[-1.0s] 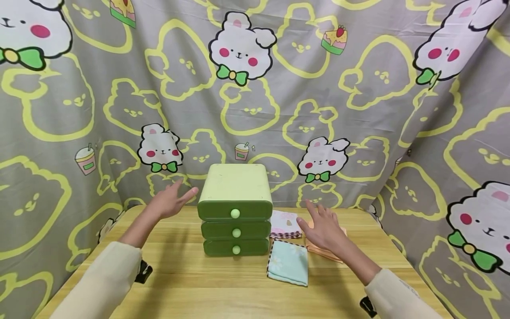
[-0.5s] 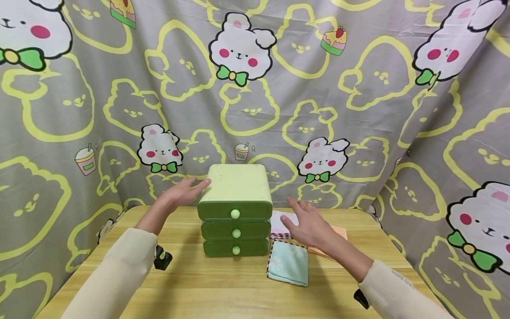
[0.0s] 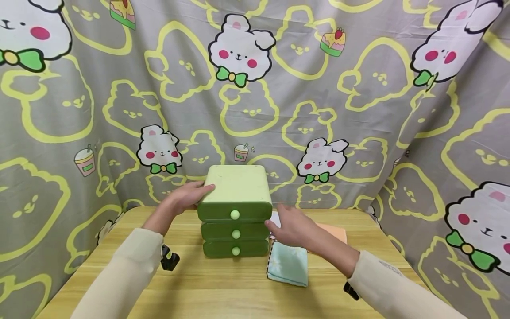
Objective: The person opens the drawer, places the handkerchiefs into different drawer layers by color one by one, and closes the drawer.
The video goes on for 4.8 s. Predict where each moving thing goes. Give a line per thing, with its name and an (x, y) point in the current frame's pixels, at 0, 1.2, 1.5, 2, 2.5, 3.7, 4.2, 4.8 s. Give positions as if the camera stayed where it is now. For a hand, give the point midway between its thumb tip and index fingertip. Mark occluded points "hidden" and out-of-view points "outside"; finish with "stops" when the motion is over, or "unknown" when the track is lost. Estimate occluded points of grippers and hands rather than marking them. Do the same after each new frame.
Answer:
green drawer with round knob: (235, 212) (235, 211) (234, 211) (234, 211) (234, 214) (234, 244) (234, 248) (234, 249)
right hand: (272, 214) (228, 221) (231, 216) (232, 215) (232, 219) (230, 259) (229, 265) (238, 282)

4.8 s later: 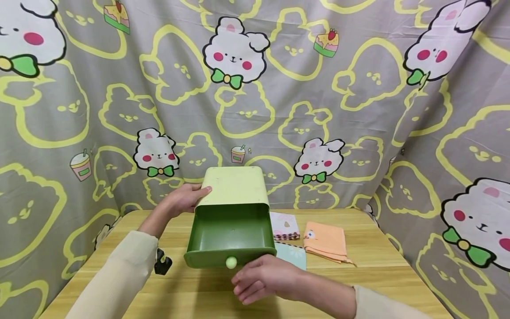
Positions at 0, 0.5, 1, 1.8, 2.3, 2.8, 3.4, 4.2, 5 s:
right hand: (235, 283) (268, 292) (299, 240) (349, 220) (350, 231) (345, 235) (339, 235) stops

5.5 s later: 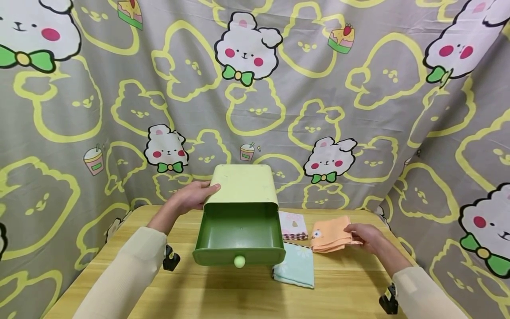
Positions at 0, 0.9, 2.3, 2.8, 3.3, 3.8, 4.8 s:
orange folded handkerchief: (332, 234) (326, 218) (266, 195) (238, 216) (238, 228) (243, 235) (241, 225)
right hand: (347, 233) (334, 210) (278, 180) (248, 200) (250, 214) (258, 229) (260, 225)

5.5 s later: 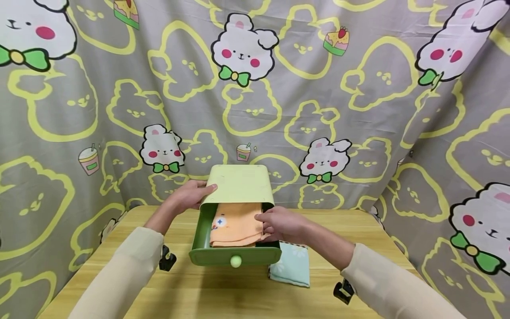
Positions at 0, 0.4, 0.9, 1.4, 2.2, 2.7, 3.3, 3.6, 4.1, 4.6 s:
green drawer with round knob: (236, 251) (236, 251) (236, 251) (236, 251) (236, 242) (238, 221) (238, 210) stops
right hand: (254, 223) (260, 215) (250, 224) (236, 267) (233, 255) (235, 229) (235, 215) (236, 213) (235, 216) (236, 233)

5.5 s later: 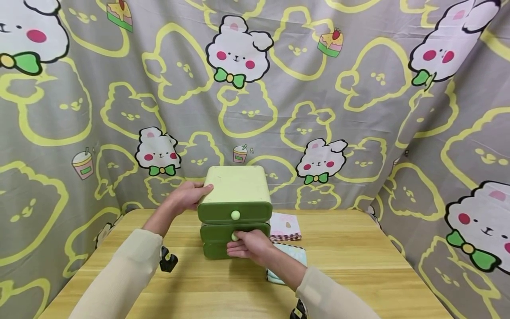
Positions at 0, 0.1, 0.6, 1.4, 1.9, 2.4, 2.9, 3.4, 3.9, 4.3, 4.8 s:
green drawer with round knob: (234, 234) (234, 235) (234, 247) (233, 266) (233, 270) stops
right hand: (232, 239) (232, 240) (230, 256) (229, 285) (229, 291) (231, 295) (244, 285) (275, 235) (304, 241) (308, 254) (299, 252)

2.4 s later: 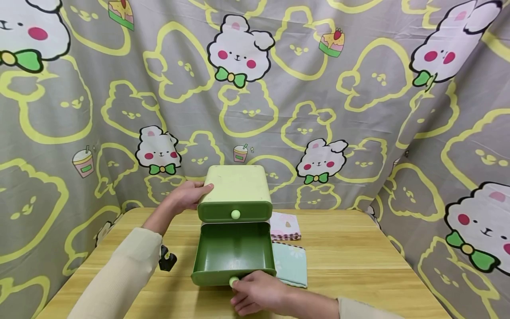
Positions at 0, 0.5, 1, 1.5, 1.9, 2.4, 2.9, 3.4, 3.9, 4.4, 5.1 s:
light blue folded handkerchief: (289, 265) (289, 265) (289, 265) (289, 265) (289, 265) (289, 260) (290, 259) (287, 258) (287, 254) (290, 239) (273, 232)
right hand: (231, 294) (245, 284) (276, 235) (304, 241) (308, 254) (299, 251) (295, 254) (292, 255) (293, 249) (294, 232) (281, 220)

